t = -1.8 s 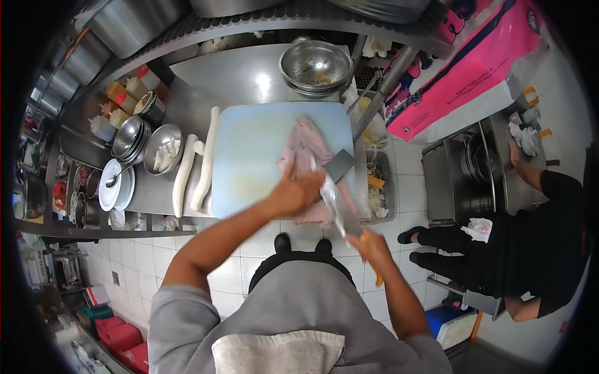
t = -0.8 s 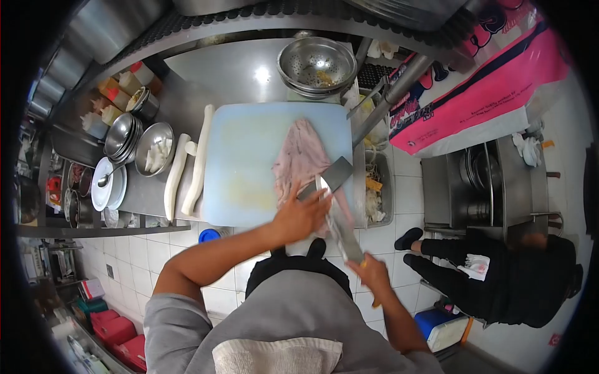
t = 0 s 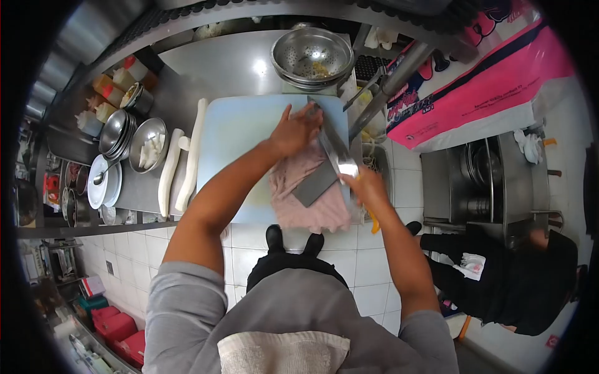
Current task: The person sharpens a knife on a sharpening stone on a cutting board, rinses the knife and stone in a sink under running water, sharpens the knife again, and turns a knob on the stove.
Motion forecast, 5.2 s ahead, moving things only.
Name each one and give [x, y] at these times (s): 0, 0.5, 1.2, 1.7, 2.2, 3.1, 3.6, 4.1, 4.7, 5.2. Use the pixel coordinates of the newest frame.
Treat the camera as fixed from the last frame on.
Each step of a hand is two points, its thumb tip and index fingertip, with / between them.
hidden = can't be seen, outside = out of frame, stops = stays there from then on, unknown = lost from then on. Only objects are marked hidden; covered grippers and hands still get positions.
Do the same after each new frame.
chef's knife with orange handle: [344, 164] [341, 159] [339, 225] [349, 213] [353, 216] [345, 165] [357, 224] [333, 233] [303, 215] [312, 219]
left hand: [314, 135]/[321, 117] [311, 128]/[316, 114] [308, 195]/[317, 178] [317, 183]/[323, 165] [320, 189]/[327, 173] [315, 136]/[317, 122] [295, 182]/[298, 154] [292, 209]/[299, 185] [256, 195]/[261, 171] [265, 198]/[273, 175]
right hand: [340, 173]/[351, 178] [342, 166]/[354, 170] [336, 241]/[351, 243] [346, 228]/[356, 229] [352, 235]/[366, 234] [343, 175]/[353, 176] [358, 252]/[368, 233] [334, 252]/[345, 236] [306, 232]/[315, 215] [317, 240]/[324, 224]

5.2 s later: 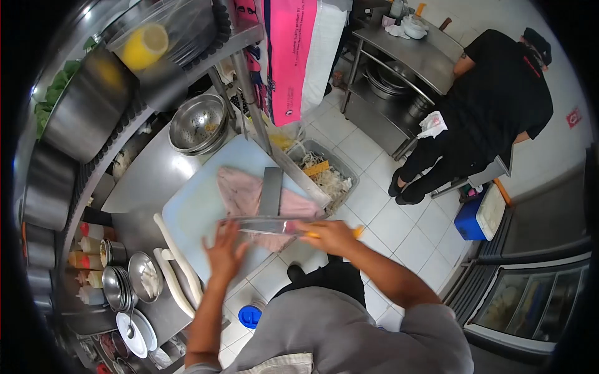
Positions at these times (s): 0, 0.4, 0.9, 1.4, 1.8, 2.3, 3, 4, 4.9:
chef's knife with orange handle: [288, 227] [336, 222] [334, 222] [332, 220] [293, 225] [288, 227] [325, 218] [328, 216] [293, 224]
left hand: [247, 243]/[237, 222] [293, 232]/[284, 212] [289, 230]/[280, 210] [295, 229]/[285, 209] [250, 237]/[239, 219] [245, 242]/[235, 222] [285, 229]/[276, 209] [283, 230]/[273, 209] [252, 238]/[242, 219]
right hand: [305, 237]/[299, 222] [348, 238]/[345, 218] [347, 237]/[344, 216] [348, 233]/[345, 213] [308, 237]/[301, 217] [301, 238]/[295, 219] [344, 233]/[339, 212] [350, 231]/[345, 211] [311, 236]/[304, 216]

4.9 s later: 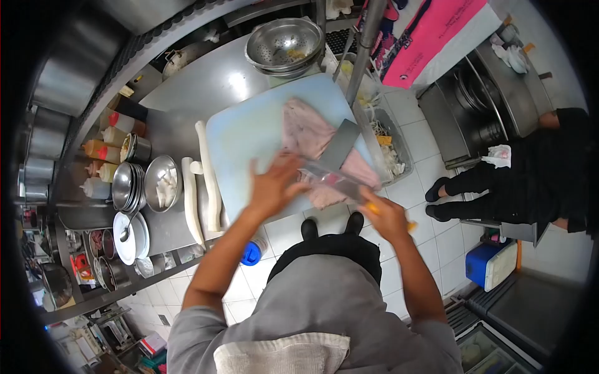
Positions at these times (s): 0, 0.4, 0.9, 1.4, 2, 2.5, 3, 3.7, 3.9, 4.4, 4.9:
chef's knife with orange handle: [351, 189] [302, 184] [377, 199] [351, 147] [348, 143] [354, 154] [356, 162] [353, 152] [372, 229] [377, 229] [382, 223]
left hand: [302, 185]/[300, 161] [250, 192]/[244, 167] [308, 184]/[301, 151] [313, 124]/[315, 106] [307, 119]/[308, 101] [314, 132]/[316, 113] [316, 136]/[315, 117] [315, 125]/[316, 105] [343, 211]/[344, 193] [346, 214]/[348, 194] [348, 208]/[351, 188]
right hand: [362, 208]/[365, 186] [318, 201]/[318, 177] [384, 218]/[392, 225] [354, 164]/[368, 160] [348, 155]/[365, 152] [357, 171]/[374, 164] [358, 178]/[373, 170] [355, 166]/[371, 161] [377, 253]/[392, 245] [382, 249]/[398, 242] [385, 245]/[402, 239]

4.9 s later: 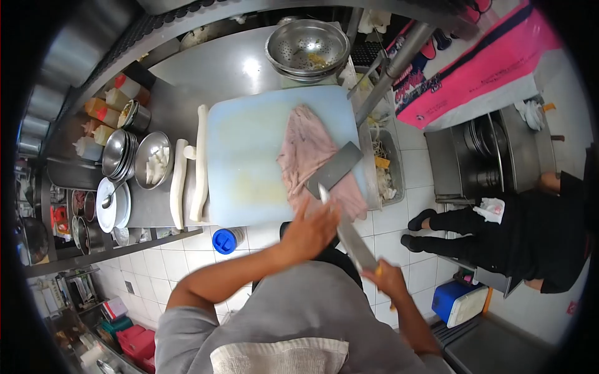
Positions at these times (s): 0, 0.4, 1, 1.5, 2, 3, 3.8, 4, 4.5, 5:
chef's knife with orange handle: [360, 251] [360, 204] [358, 236] [357, 230] [356, 218] [353, 158] [369, 246] [371, 246] [375, 248] [376, 244]
left hand: [331, 230]/[338, 211] [328, 173]/[334, 155] [327, 210]/[336, 190] [326, 204]/[335, 187] [325, 191]/[333, 170] [326, 106]/[327, 90] [380, 178]/[388, 167] [389, 189]/[392, 171] [392, 193]/[396, 174] [393, 158]/[396, 143]
right hand: [359, 272]/[377, 268] [357, 220]/[373, 216] [355, 256]/[372, 251] [355, 250]/[373, 248] [352, 237]/[369, 237] [352, 169]/[365, 171] [382, 247]/[365, 258] [381, 251]/[366, 261] [385, 255]/[367, 264] [382, 257]/[368, 266]

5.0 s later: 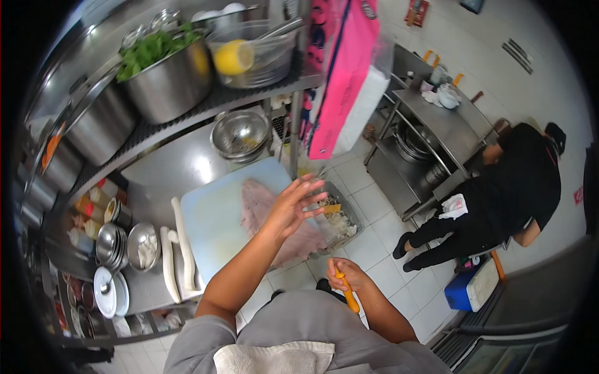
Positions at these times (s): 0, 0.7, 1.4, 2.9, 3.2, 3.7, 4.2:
chef's knife with orange handle: [332, 251] [332, 248] [333, 250] [323, 252] [316, 251] [319, 261] [319, 264]
left hand: [306, 180]/[311, 173] [331, 218]/[323, 199] [339, 238]/[327, 212] [309, 217]/[313, 207] [298, 212]/[301, 201] [293, 215]/[295, 203] [281, 212]/[286, 202]
right hand: [341, 257]/[336, 271] [339, 244]/[332, 260] [341, 243]/[331, 260] [331, 256]/[328, 272] [326, 260]/[326, 274] [326, 263]/[324, 278] [325, 267]/[325, 281]

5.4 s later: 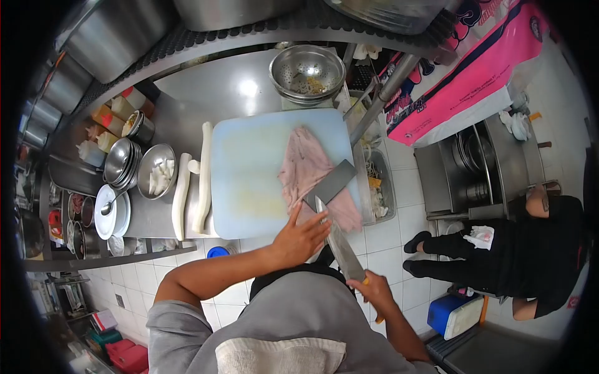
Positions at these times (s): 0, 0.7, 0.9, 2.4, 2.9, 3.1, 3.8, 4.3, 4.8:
chef's knife with orange handle: [348, 260] [351, 189] [355, 192] [460, 221] [479, 140] [490, 125] [492, 74] [488, 64] [493, 71]
gray rectangular sharpening stone: [330, 185] [330, 185] [330, 185] [430, 191] [452, 114] [467, 93] [462, 61] [465, 42] [485, 50]
left hand: [319, 235]/[327, 219] [320, 172]/[324, 155] [322, 163]/[321, 145] [427, 202]/[414, 190] [453, 118]/[445, 116] [467, 96]/[462, 95] [463, 64]/[457, 62] [464, 45]/[461, 42] [481, 49]/[484, 47]
right hand: [347, 272]/[359, 269] [350, 206]/[361, 211] [354, 211]/[365, 216] [461, 225]/[457, 234] [481, 146]/[479, 155] [491, 130]/[488, 137] [490, 74]/[488, 77] [484, 65]/[486, 67] [489, 69]/[492, 74]

